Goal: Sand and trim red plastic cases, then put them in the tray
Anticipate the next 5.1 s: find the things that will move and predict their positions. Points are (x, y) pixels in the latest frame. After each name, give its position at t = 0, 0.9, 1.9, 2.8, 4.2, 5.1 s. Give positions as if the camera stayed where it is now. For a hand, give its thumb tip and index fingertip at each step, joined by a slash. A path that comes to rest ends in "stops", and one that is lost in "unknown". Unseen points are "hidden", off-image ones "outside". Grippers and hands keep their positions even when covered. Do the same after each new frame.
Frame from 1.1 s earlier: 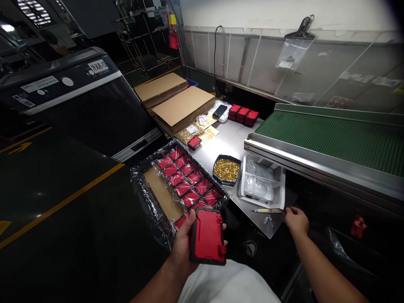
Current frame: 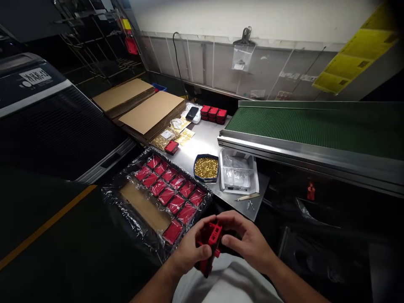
red and black plastic case: (209, 244) (215, 253) (211, 238) (209, 246) (213, 246) (185, 258)
small metal clippers: (250, 205) (250, 205) (248, 209) (239, 223) (242, 218) (259, 207)
left hand: (209, 251)/(216, 218) (231, 299)/(215, 226) (214, 250)/(220, 213) (204, 257)/(217, 215) (204, 261)/(223, 217) (181, 226)/(182, 235)
right hand: (222, 239)/(217, 221) (239, 210)/(232, 213) (248, 208)/(247, 198) (241, 229)/(243, 217) (254, 227)/(254, 216) (257, 211)/(258, 211)

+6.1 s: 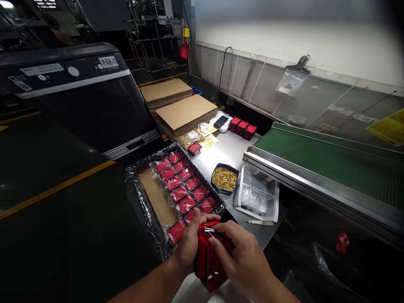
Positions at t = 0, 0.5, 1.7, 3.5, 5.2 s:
red and black plastic case: (213, 255) (215, 262) (220, 257) (245, 234) hidden
small metal clippers: (211, 231) (217, 232) (242, 279) (267, 215) hidden
left hand: (195, 208)/(218, 218) (199, 207)/(223, 221) (205, 210)/(230, 228) (234, 252)/(230, 229) unknown
right hand: (215, 239)/(211, 233) (222, 240)/(219, 236) (246, 288)/(244, 267) (275, 212)/(260, 215) (245, 195)/(246, 197)

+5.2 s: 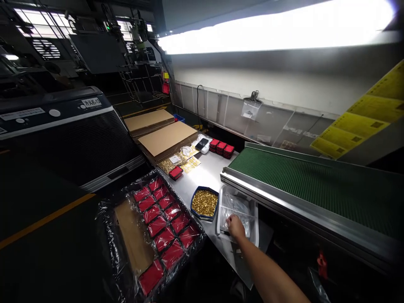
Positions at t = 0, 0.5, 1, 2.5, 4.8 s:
clear plastic bag: (235, 212) (229, 221) (223, 255) outside hidden
right hand: (227, 219)/(228, 222) (229, 214)/(231, 219) (216, 241)/(221, 245) outside unknown

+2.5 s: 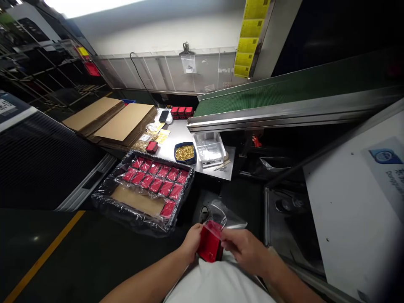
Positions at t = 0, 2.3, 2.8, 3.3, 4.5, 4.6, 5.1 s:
red and black plastic case: (210, 242) hidden hidden hidden (157, 204) stops
red and black plastic case: hidden hidden (150, 143) (161, 138) (197, 172) (199, 173) (192, 177)
beige sanding block: hidden hidden hidden hidden (231, 147) (229, 148) (198, 158)

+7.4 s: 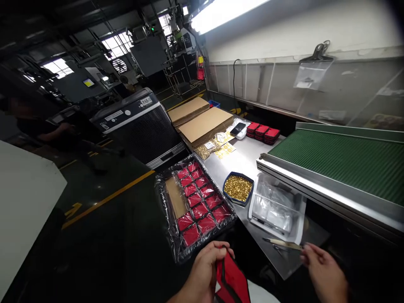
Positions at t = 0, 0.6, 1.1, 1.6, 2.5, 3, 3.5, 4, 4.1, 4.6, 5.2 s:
red and black plastic case: (231, 279) (232, 261) (228, 276) (224, 263) (222, 261) (224, 263) (228, 266) (234, 256) (242, 256) (251, 259) (254, 265)
small metal clippers: (278, 249) (278, 249) (284, 251) (277, 255) (225, 240) (232, 241) (229, 241) (252, 255) (262, 232) (266, 230) (263, 231)
left hand: (224, 250)/(226, 245) (220, 220)/(241, 230) (220, 232)/(236, 245) (211, 226)/(227, 231) (210, 216)/(230, 227) (211, 215)/(235, 226) (217, 217)/(240, 235) (216, 216)/(237, 234) (214, 216)/(228, 233) (246, 254)/(247, 237) (257, 275)/(252, 262)
right hand: (292, 246)/(294, 245) (250, 244)/(231, 251) (282, 254)/(283, 245) (276, 255)/(277, 255) (228, 247)/(222, 243) (236, 249)/(228, 234) (238, 248)/(227, 237) (250, 259)/(248, 246) (262, 238)/(256, 237) (270, 230)/(264, 239) (267, 229)/(257, 233)

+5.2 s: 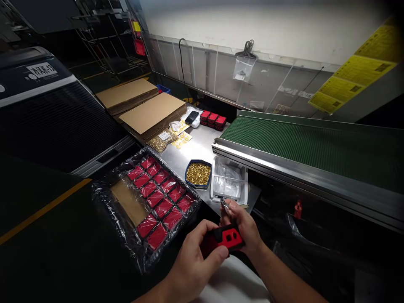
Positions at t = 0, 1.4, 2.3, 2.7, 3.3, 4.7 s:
red and black plastic case: (224, 240) (222, 226) (224, 249) (225, 236) (220, 247) (201, 256)
small metal clippers: (225, 206) (237, 200) (240, 205) (248, 210) (234, 210) (235, 219)
left hand: (228, 248)/(222, 238) (224, 239)/(220, 229) (231, 238)/(231, 216) (229, 263)/(230, 209) (222, 268)/(230, 221) (206, 251)/(200, 224)
right hand: (230, 204)/(222, 210) (241, 196)/(236, 202) (247, 205)/(237, 207) (251, 208)/(244, 206) (238, 208)/(234, 214) (236, 216)/(235, 223)

